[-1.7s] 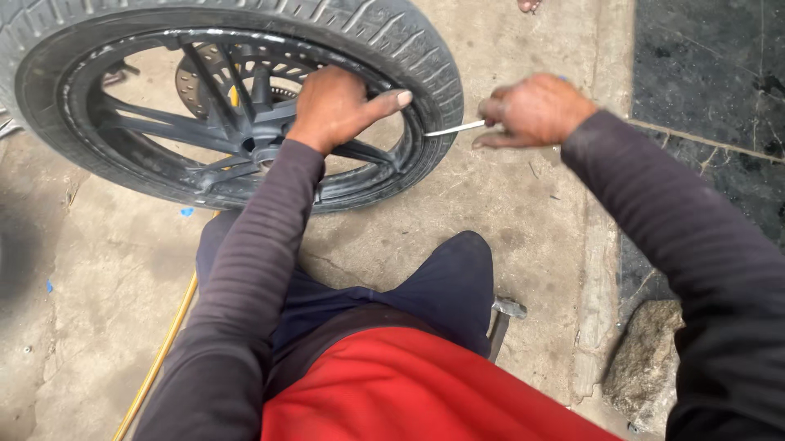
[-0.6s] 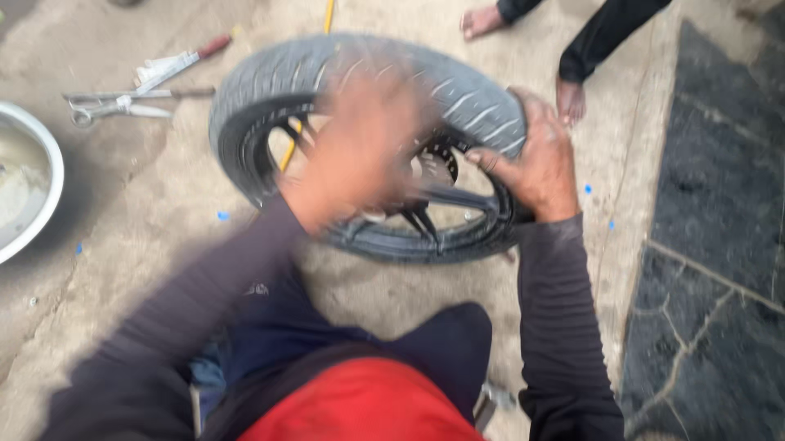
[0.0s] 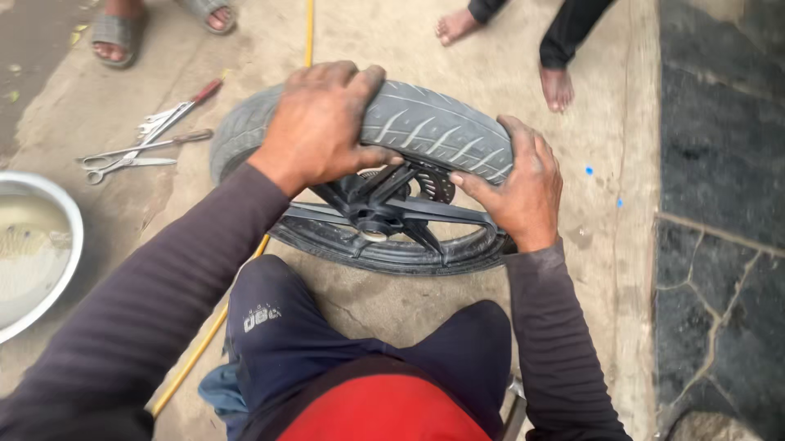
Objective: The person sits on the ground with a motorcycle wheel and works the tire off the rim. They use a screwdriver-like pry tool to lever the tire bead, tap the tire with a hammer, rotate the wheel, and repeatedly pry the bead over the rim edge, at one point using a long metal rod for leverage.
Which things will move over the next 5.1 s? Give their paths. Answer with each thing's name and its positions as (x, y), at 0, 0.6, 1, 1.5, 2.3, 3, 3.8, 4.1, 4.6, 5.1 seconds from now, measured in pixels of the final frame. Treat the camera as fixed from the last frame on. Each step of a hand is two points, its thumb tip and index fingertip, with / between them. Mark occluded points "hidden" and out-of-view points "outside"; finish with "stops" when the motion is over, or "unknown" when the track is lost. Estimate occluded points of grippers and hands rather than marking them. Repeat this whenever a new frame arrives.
motorcycle wheel with tire: (374, 184) (425, 186) (417, 180) (415, 197) (452, 210) (487, 225) (527, 226) (548, 235) (545, 218) (488, 206)
left hand: (399, 157)/(381, 70) (387, 155)/(368, 77) (444, 138)/(420, 62) (455, 179)/(433, 99) (372, 199)/(349, 114) (467, 233)/(448, 159) (427, 249)/(411, 159) (474, 265)/(457, 180) (418, 267)/(386, 196) (457, 213)/(439, 119)
right hand: (452, 175)/(507, 114) (470, 201)/(467, 181) (481, 163)/(473, 151) (502, 178)/(472, 148) (532, 217)/(514, 205) (487, 215)/(473, 192) (460, 226)/(442, 191) (513, 241)/(490, 200) (441, 241)/(444, 215) (504, 195)/(515, 167)

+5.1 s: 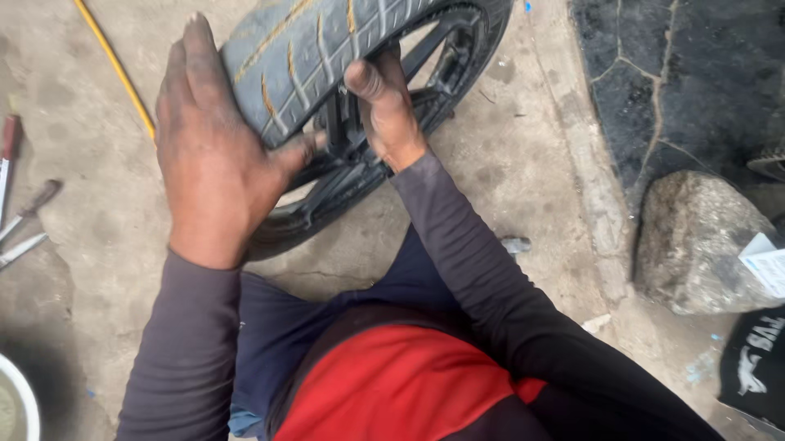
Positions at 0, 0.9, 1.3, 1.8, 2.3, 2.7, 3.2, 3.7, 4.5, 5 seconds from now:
motorcycle wheel with tire: (350, 104) (386, 122) (415, 98) (403, 105) (390, 121) (419, 92) (351, 179) (320, 223) (314, 206) (301, 170)
left hand: (311, 137)/(194, 34) (297, 209)/(198, 111) (325, 184)/(236, 105) (349, 166)/(264, 75) (351, 151)/(290, 69) (347, 154)/(302, 37) (94, 174)/(155, 160) (95, 234)/(128, 206) (168, 245)/(192, 238) (192, 206)/(190, 210)
right hand: (365, 77)/(366, 33) (378, 146)/(381, 111) (363, 139)/(330, 94) (371, 147)/(372, 121) (295, 210)/(290, 172) (500, 152)/(495, 136) (539, 144)/(511, 134) (487, 126)/(459, 125) (440, 139)/(425, 145) (415, 120)/(414, 121)

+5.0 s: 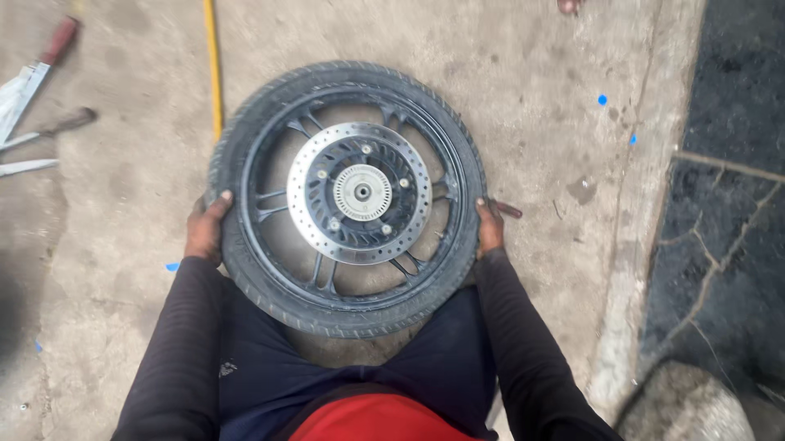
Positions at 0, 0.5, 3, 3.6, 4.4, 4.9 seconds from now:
motorcycle wheel with tire: (348, 198) (357, 204) hidden (364, 184) (347, 195) (341, 196)
long metal pry rod with brown handle: (37, 135) (37, 135) (477, 368) (483, 370) (460, 400) (486, 372)
left hand: (224, 195)/(217, 190) (224, 195)/(202, 194) unknown
right hand: (480, 199)/(475, 193) (501, 206)/(506, 192) (547, 379)/(529, 359) (569, 315)/(541, 316) (523, 306)/(504, 321) (547, 304)/(523, 307)

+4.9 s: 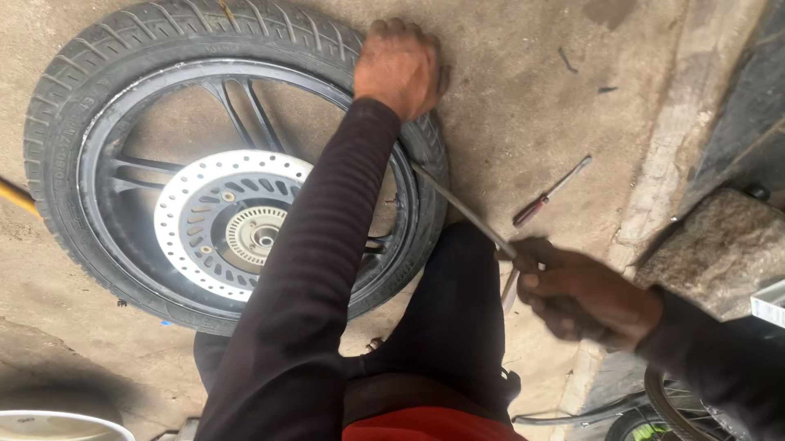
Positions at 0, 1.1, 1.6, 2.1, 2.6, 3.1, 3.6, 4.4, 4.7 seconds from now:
motorcycle wheel with tire: (235, 184) (236, 187) (246, 182) (251, 175) (255, 168) (250, 170) (241, 187) (248, 193) (236, 178)
long metal pry rod with brown handle: (497, 239) (428, 290) (408, 279) (402, 193) (356, 187) (257, 144) (215, 139) (271, 112) (265, 125)
left hand: (446, 71)/(415, 54) (472, 90)/(444, 77) (480, 79)/(452, 70) unknown
right hand: (526, 281)/(503, 264) (404, 359)/(416, 321) (360, 346)/(386, 309) (287, 348)/(309, 310) (255, 302)/(278, 265) (211, 229)/(248, 171) (339, 166)/(338, 154) (400, 173)/(426, 116) unknown

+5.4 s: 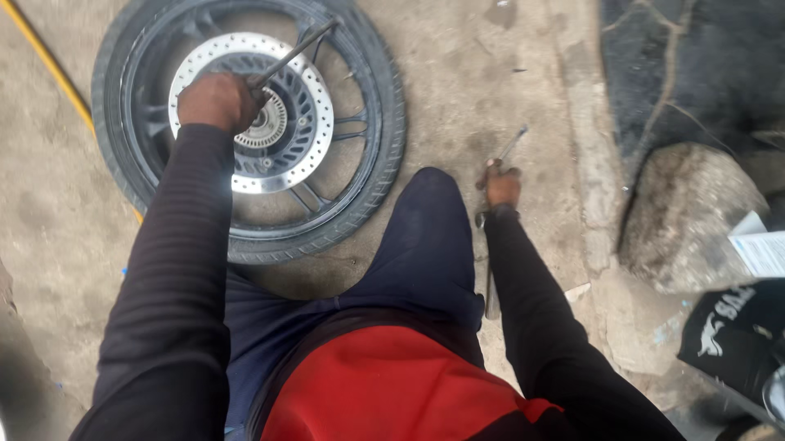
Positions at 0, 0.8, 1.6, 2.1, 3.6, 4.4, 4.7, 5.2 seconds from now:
motorcycle wheel with tire: (249, 113) (243, 110) (264, 65) (281, 24) (246, 114) (245, 125) (250, 126) (248, 133)
small red-handled screwdriver: (504, 154) (412, 121) (410, 95) (397, 114) (388, 149) (375, 164) (367, 164) (358, 169)
long metal pry rod with brown handle: (276, 69) (284, 94) (331, 20) outside (293, 138) (280, 149) (273, 144) (266, 147)
left hand: (263, 99)/(245, 94) (261, 127)/(245, 132) (334, 67)/(325, 78) (349, 46)/(345, 49) (272, 182)/(256, 135) (261, 188)/(251, 145) (254, 184)/(244, 141) (252, 189)/(243, 149)
right hand: (489, 159)/(503, 170) (421, 131)/(413, 125) (417, 93)/(410, 97) (405, 112)/(398, 117) (382, 149)/(380, 157) (367, 161)/(371, 159) (361, 164)/(366, 159) (349, 166)/(360, 157)

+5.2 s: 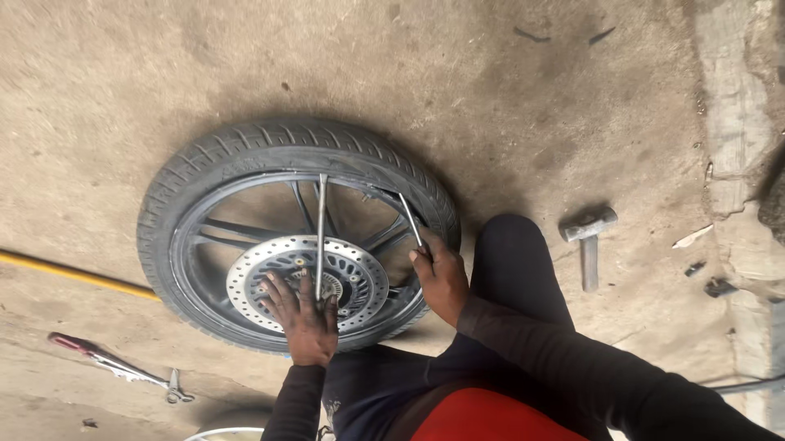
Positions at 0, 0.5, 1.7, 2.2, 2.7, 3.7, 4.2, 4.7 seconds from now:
small red-handled screwdriver: (416, 233) (399, 241) (414, 170) (400, 198) (370, 181) (486, 218) (505, 190) (520, 218)
long metal pry rod with brown handle: (320, 247) (311, 250) (305, 202) (309, 199) (313, 208) (323, 221) (344, 251) (361, 268)
left hand: (335, 299)/(306, 269) (328, 298)/(299, 268) (315, 248)/(289, 228) (312, 249)/(292, 224) (312, 254)/(293, 230) (334, 271)/(299, 237) (340, 295)/(313, 269) (346, 317)/(319, 285)
right hand: (410, 256)/(413, 228) (392, 254)/(403, 227) (411, 186)/(416, 160) (373, 212)/(385, 188) (326, 202)/(343, 175) (498, 229)/(484, 214) (516, 180)/(515, 188) (530, 211)/(528, 219)

